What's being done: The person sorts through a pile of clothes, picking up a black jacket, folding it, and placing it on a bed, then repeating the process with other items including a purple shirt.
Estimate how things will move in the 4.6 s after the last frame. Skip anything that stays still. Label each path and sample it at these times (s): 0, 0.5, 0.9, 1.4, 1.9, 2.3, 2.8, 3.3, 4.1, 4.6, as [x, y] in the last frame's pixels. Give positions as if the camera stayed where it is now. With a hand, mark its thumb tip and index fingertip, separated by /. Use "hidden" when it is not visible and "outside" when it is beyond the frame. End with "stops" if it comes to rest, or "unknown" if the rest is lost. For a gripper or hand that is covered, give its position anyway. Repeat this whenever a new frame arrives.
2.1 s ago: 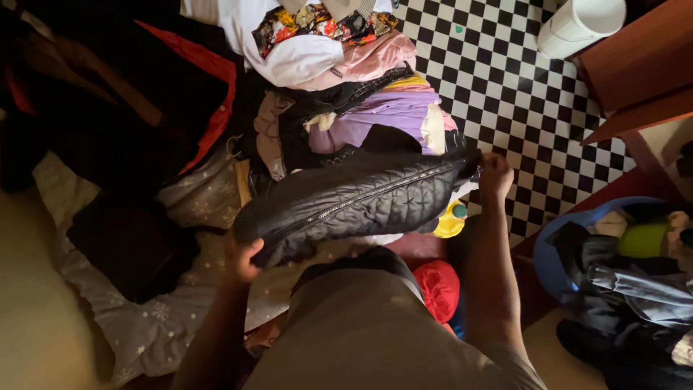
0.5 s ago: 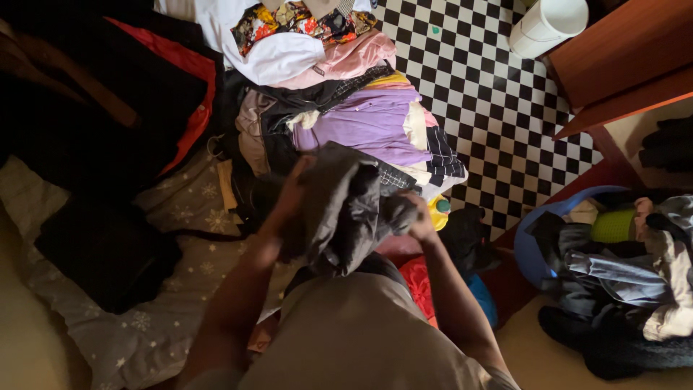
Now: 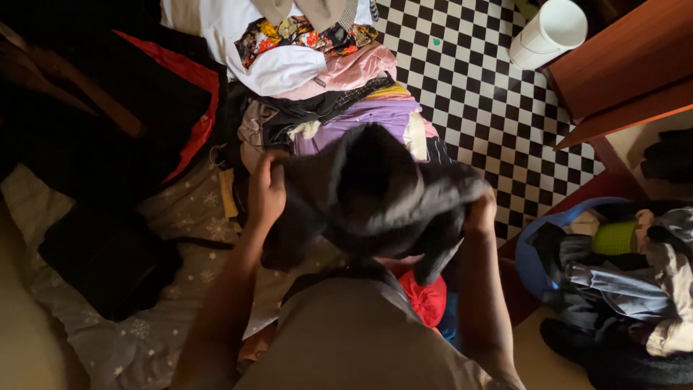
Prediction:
black quilted jacket: [370, 195] [361, 185] [368, 218] [354, 219] [330, 148] [326, 146] [346, 153] [369, 153] [370, 87] [329, 124]
left hand: [280, 168]/[286, 157] [321, 187]/[305, 167] [324, 211]/[324, 187] [318, 202]/[318, 198] [267, 164]/[259, 163] [319, 208]/[299, 209] [357, 241]/[351, 224] [327, 206]/[309, 208] [251, 55]/[282, 53] [281, 198]/[300, 202]
right hand: [478, 188]/[468, 191] [412, 217]/[409, 210] [418, 252]/[413, 242] [424, 250]/[428, 238] [415, 146]/[411, 143] [376, 231]/[374, 234] [369, 229]/[370, 226] [421, 225]/[417, 215] [469, 94]/[468, 100] [411, 180]/[408, 183]

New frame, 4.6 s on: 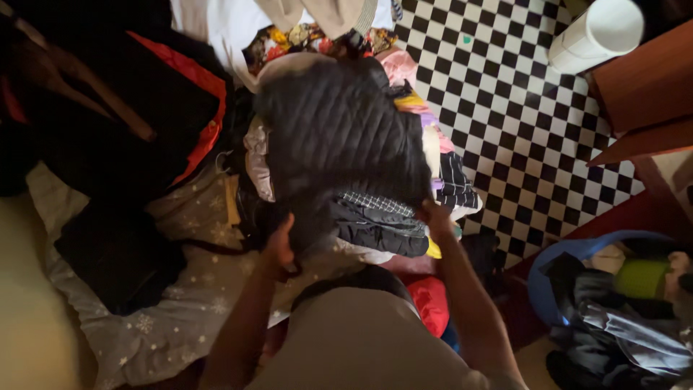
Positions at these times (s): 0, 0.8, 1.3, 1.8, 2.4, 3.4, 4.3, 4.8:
black quilted jacket: [341, 135] [349, 159] [346, 161] [337, 146] [349, 140] [338, 133] [339, 147] [342, 140]
left hand: [291, 211]/[310, 214] [333, 210]/[346, 215] [309, 212]/[300, 206] [300, 174]/[291, 173] [292, 164]/[288, 163] [319, 151]/[314, 144] [313, 176]/[317, 179] [349, 169]/[344, 165]
right hand: [424, 194]/[421, 197] [380, 231]/[395, 219] [369, 244]/[367, 240] [397, 146]/[395, 129] [394, 193]/[395, 186] [367, 168]/[368, 153] [406, 207]/[400, 201] [387, 194]/[388, 173]

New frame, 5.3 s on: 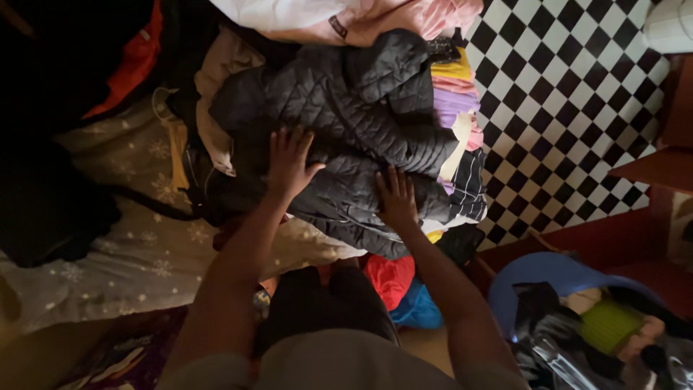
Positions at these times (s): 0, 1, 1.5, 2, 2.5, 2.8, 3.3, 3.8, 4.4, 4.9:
black quilted jacket: [338, 128] [325, 181] [322, 171] [320, 208] [320, 209] [313, 210] [306, 225] [313, 223] [292, 208] [272, 197]
left hand: [323, 165]/[310, 131] [251, 228]/[242, 214] [346, 184]/[336, 163] [285, 189]/[283, 177] [285, 177]/[278, 180] [262, 198]/[248, 188] [260, 179]/[223, 155] [267, 195]/[262, 153] [232, 137]/[218, 115] [372, 241]/[363, 234]
right hand: [376, 210]/[378, 173] [363, 241]/[367, 236] [366, 105]/[371, 97] [346, 251]/[341, 237] [429, 182]/[430, 179] [407, 236]/[412, 229] [359, 228]/[366, 198] [393, 234]/[397, 215] [388, 233]/[399, 228] [372, 249]/[380, 228]

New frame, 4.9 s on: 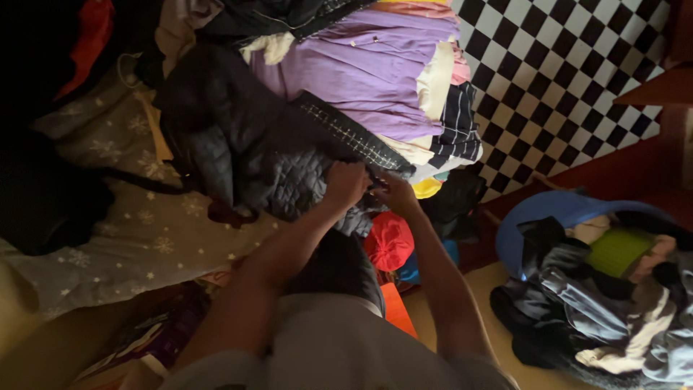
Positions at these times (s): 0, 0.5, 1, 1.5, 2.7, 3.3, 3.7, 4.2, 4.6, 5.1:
black quilted jacket: [269, 146] [274, 144] [274, 152] [279, 138] [271, 146] [275, 139] [271, 155] [275, 160] [273, 166] [270, 166]
left hand: [372, 181]/[363, 175] [364, 175]/[363, 173] [364, 183]/[365, 183] [362, 154]/[370, 147] [369, 171]/[370, 176] [362, 162]/[363, 164] [330, 175]/[329, 171] [378, 208]/[375, 195] [378, 206]/[374, 202] [345, 174]/[339, 180]
right hand: [374, 193]/[380, 172] [384, 184]/[397, 175] [371, 190]/[373, 179] [374, 178]/[379, 158] [370, 170]/[372, 163] [401, 180]/[401, 184] [388, 193]/[381, 193] [389, 206]/[382, 198] [388, 211]/[381, 201] [391, 209]/[389, 202]

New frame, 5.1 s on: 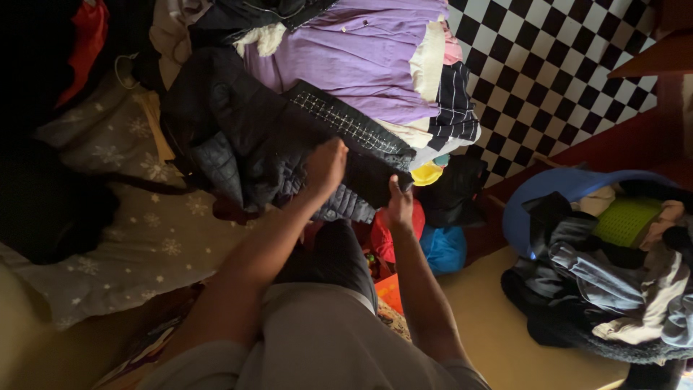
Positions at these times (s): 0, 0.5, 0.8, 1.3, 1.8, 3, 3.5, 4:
black quilted jacket: [271, 141] [284, 134] [294, 131] [289, 131] [288, 128] [293, 132] [294, 142] [326, 105]
left hand: [346, 145]/[340, 151] [332, 142]/[328, 137] [312, 191]/[309, 187] [267, 176]/[261, 177] [220, 145]/[217, 123] [246, 83]/[215, 62] [263, 75]/[271, 68] unknown
right hand: [396, 179]/[393, 173] [419, 148]/[408, 146] [400, 180]/[400, 180] [399, 172]/[404, 169] [394, 175]/[398, 168] [386, 171]/[419, 162] [385, 163]/[392, 148] [419, 97]/[434, 77]

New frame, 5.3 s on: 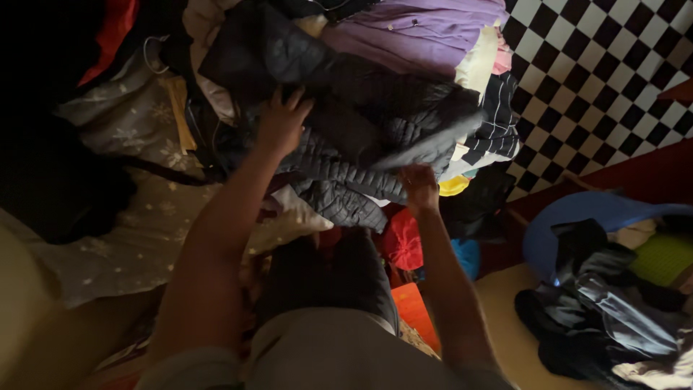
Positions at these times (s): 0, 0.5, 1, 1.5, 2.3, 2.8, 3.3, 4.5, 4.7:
black quilted jacket: [341, 108] [340, 118] [340, 116] [338, 116] [335, 110] [323, 111] [330, 94] [326, 100] [318, 98]
left hand: [295, 125]/[310, 102] [299, 117]/[305, 112] [312, 85]/[306, 75] [327, 89]/[326, 61] [277, 163]/[270, 170] [262, 121]/[269, 140] [293, 67]/[280, 67] [368, 130]/[370, 99] [356, 120]/[359, 87]
right hand: [414, 173]/[411, 164] [411, 166]/[408, 142] [468, 122]/[468, 99] [446, 140]/[452, 109] [406, 180]/[412, 175] [454, 146]/[447, 143] [388, 159]/[392, 139] [417, 122]/[434, 100] [404, 118]/[430, 78]

